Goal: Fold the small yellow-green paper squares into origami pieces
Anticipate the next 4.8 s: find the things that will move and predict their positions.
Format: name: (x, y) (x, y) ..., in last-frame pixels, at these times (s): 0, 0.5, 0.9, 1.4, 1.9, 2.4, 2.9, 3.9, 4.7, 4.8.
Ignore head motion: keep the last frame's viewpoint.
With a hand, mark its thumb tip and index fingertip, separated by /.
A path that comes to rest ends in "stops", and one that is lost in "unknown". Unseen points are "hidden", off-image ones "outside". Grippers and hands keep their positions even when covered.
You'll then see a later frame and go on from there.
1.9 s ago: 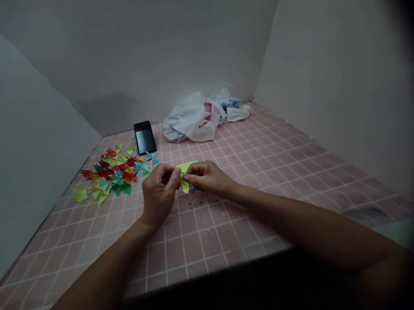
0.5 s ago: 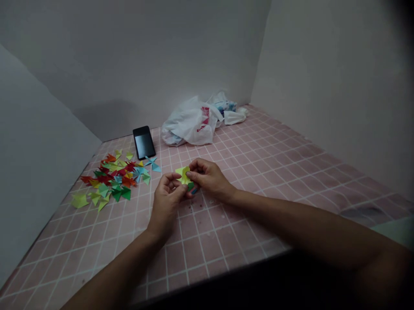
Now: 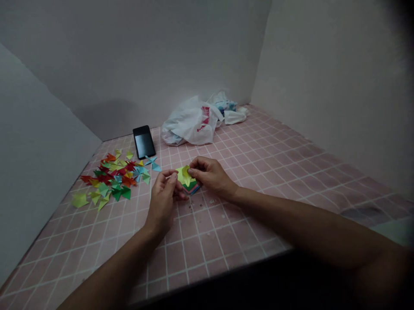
left hand: (180, 174)/(177, 173) (186, 177)/(185, 179) (186, 177)/(185, 181) (187, 178)/(183, 184) (182, 175)/(182, 180) (184, 175)/(186, 179) (186, 177)/(185, 177) (185, 177)/(186, 178) (188, 179)/(187, 180) (186, 177)/(187, 181)
right hand: (187, 171)/(190, 173) (185, 175)/(188, 177) (184, 179)/(189, 178) (185, 175)/(188, 177) stops

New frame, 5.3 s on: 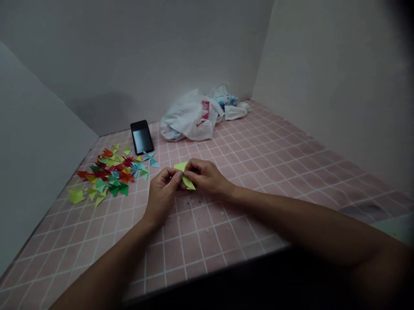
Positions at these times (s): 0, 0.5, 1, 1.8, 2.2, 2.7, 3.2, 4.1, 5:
left hand: (183, 173)/(183, 177) (182, 172)/(183, 177) (185, 172)/(183, 175) (184, 172)/(183, 175) (182, 171)/(181, 175) (183, 172)/(180, 175) (183, 172)/(180, 176) (188, 177)/(180, 165) (176, 169)/(177, 167)
right hand: (184, 173)/(188, 177) (184, 174)/(188, 178) (185, 171)/(189, 175) (183, 172)/(189, 176) (183, 174)/(185, 177) (184, 174)/(187, 177) (186, 170)/(190, 173) (187, 166)/(191, 166) (185, 166)/(182, 157)

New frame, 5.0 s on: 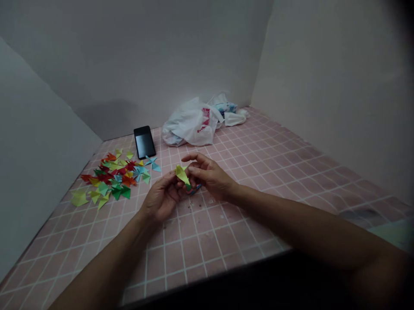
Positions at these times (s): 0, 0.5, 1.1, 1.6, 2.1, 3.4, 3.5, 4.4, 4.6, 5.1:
left hand: (178, 173)/(179, 172) (183, 178)/(183, 179) (186, 176)/(184, 179) (185, 176)/(184, 178) (184, 177)/(177, 174) (185, 176)/(181, 175) (185, 178)/(181, 175) (181, 175)/(180, 174) (178, 173)/(181, 177) (182, 174)/(180, 179)
right hand: (186, 170)/(183, 161) (183, 178)/(184, 176) (183, 174)/(190, 178) (182, 172)/(188, 176) (183, 175)/(188, 178) (183, 179)/(188, 174) (184, 179)/(188, 173) (187, 176)/(190, 172) (187, 177)/(189, 174) (184, 172)/(188, 175)

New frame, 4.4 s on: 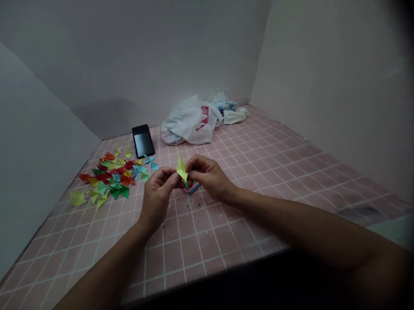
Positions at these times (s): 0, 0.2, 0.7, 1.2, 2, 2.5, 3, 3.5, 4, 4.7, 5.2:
left hand: (180, 174)/(178, 173) (176, 172)/(180, 176) (180, 173)/(179, 178) (186, 176)/(187, 179) (189, 176)/(187, 181) (182, 172)/(180, 180) (179, 173)/(174, 169) (180, 175)/(181, 177) (181, 175)/(182, 176) (180, 175)/(183, 174) (173, 169)/(175, 171)

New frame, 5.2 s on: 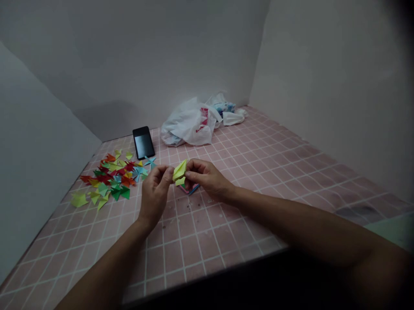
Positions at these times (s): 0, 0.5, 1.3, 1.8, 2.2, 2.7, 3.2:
left hand: (173, 170)/(175, 172) (178, 173)/(178, 180) (182, 176)/(182, 180) (188, 178)/(187, 184) (187, 176)/(185, 185) (181, 173)/(180, 178) (185, 176)/(184, 179)

